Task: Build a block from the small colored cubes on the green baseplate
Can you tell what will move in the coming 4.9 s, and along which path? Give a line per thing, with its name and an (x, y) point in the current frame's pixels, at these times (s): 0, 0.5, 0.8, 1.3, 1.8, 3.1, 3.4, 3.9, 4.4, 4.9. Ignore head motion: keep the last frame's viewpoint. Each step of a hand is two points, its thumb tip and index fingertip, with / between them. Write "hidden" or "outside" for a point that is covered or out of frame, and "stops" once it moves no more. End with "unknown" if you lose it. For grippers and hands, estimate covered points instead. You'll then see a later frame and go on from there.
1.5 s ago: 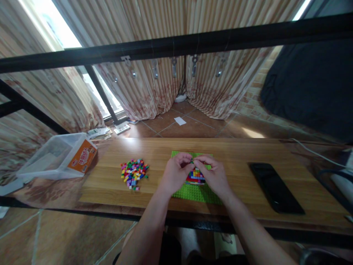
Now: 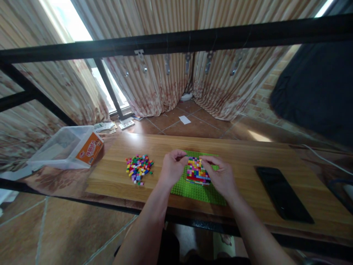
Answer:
yellow cube: (201, 160) (196, 164) (193, 164) hidden hidden hidden hidden hidden hidden hidden
left hand: (188, 159)/(188, 158) (186, 159)/(188, 158) (186, 160)/(189, 159) (187, 160)/(189, 160) (188, 161)/(190, 161) (187, 161)/(190, 161) (188, 162)/(191, 161) (198, 161)/(198, 160) (207, 161)/(203, 159) (205, 161)/(204, 162)
right hand: (202, 161)/(198, 160) (196, 164)/(192, 163) (194, 166)/(190, 165) (200, 161)/(196, 163) (211, 169)/(209, 169) (206, 165)/(206, 160) (206, 166)/(207, 161) (206, 164)/(206, 160) (211, 161)/(205, 157) (211, 163)/(207, 163)

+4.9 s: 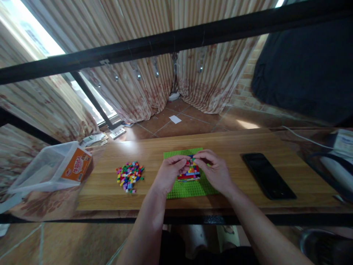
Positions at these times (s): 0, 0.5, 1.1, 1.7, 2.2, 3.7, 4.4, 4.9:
left hand: (189, 160)/(189, 160) (175, 153)/(175, 153) (177, 157)/(176, 155) (183, 161)/(184, 160) (189, 162)/(190, 160) (187, 167)/(193, 162) (189, 166)/(192, 168) (189, 164)/(191, 169)
right hand: (196, 160)/(193, 160) (192, 164)/(190, 165) (192, 164)/(192, 165) (190, 164)/(196, 163) (192, 160)/(189, 159) (198, 157)/(196, 157) (195, 159)/(192, 158) (195, 159)/(192, 158)

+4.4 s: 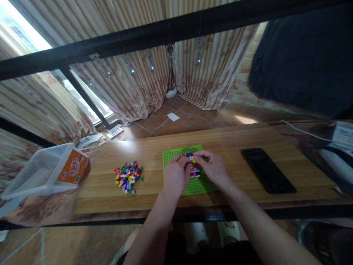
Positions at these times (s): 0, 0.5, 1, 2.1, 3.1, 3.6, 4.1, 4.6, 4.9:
left hand: (189, 164)/(191, 166) (189, 162)/(191, 167) (187, 163)/(189, 166) (191, 162)/(193, 162) (185, 163)/(191, 166) (186, 163)/(191, 166) (186, 163)/(191, 167) (171, 162)/(173, 159) (174, 164)/(179, 166)
right hand: (194, 156)/(192, 156) (194, 156)/(192, 156) (194, 156)/(192, 156) (189, 159)/(190, 160) (191, 161)/(189, 163) (193, 157)/(192, 156) (190, 160)/(191, 156) (193, 156)/(193, 152) (195, 155)/(194, 155)

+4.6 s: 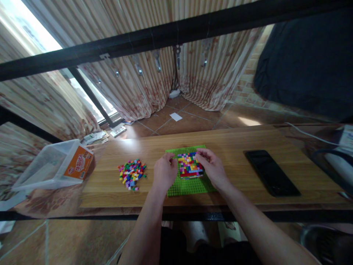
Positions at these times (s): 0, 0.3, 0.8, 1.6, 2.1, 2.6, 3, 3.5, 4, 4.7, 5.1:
dark green cube: (146, 177) (146, 177) (149, 172) (156, 165) hidden hidden hidden hidden hidden hidden hidden
left hand: (174, 161)/(176, 158) (177, 163)/(182, 165) (144, 172)/(150, 170) (157, 167)/(161, 168) (186, 164)/(192, 164) (188, 164)/(191, 156) (188, 164)/(191, 156) (188, 163)/(190, 156) (188, 163)/(190, 156) (155, 156)/(157, 151) (131, 170)/(136, 167)

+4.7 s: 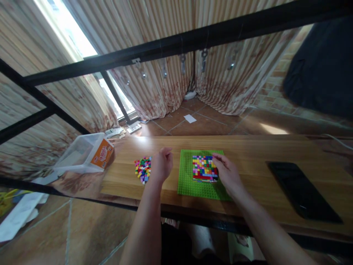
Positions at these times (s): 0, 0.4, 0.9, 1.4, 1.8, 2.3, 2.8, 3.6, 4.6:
left hand: (170, 155)/(172, 150) (146, 165)/(151, 163) (154, 169)/(157, 166) (156, 166)/(159, 164) (164, 162)/(166, 162) (166, 164)/(168, 162) (165, 161)/(167, 162) (207, 167)/(206, 160) (192, 162)/(196, 161)
right hand: (213, 158)/(210, 155) (213, 158)/(211, 157) (214, 159)/(211, 159) (213, 159)/(210, 159) (213, 158)/(210, 158) (212, 158)/(210, 158) (212, 158)/(209, 158) (205, 165)/(204, 168) (212, 159)/(209, 158)

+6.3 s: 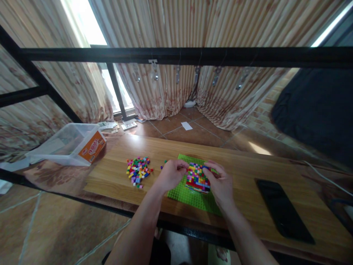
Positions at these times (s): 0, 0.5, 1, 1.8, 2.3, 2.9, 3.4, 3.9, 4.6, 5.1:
left hand: (186, 172)/(191, 171) (198, 174)/(196, 165) (202, 175)/(200, 168) (190, 171)/(194, 175) (189, 173)/(195, 176) (189, 175)/(195, 177) (188, 175)/(192, 175) (191, 174)/(199, 169) (192, 172)/(200, 164) (192, 172)/(200, 164)
right hand: (204, 169)/(203, 165) (199, 172)/(197, 169) (200, 174)/(197, 172) (208, 171)/(203, 170) (199, 173)/(196, 173) (199, 173)/(196, 173) (200, 172)/(198, 172) (199, 172)/(198, 172) (200, 170)/(199, 168) (199, 170)/(200, 168)

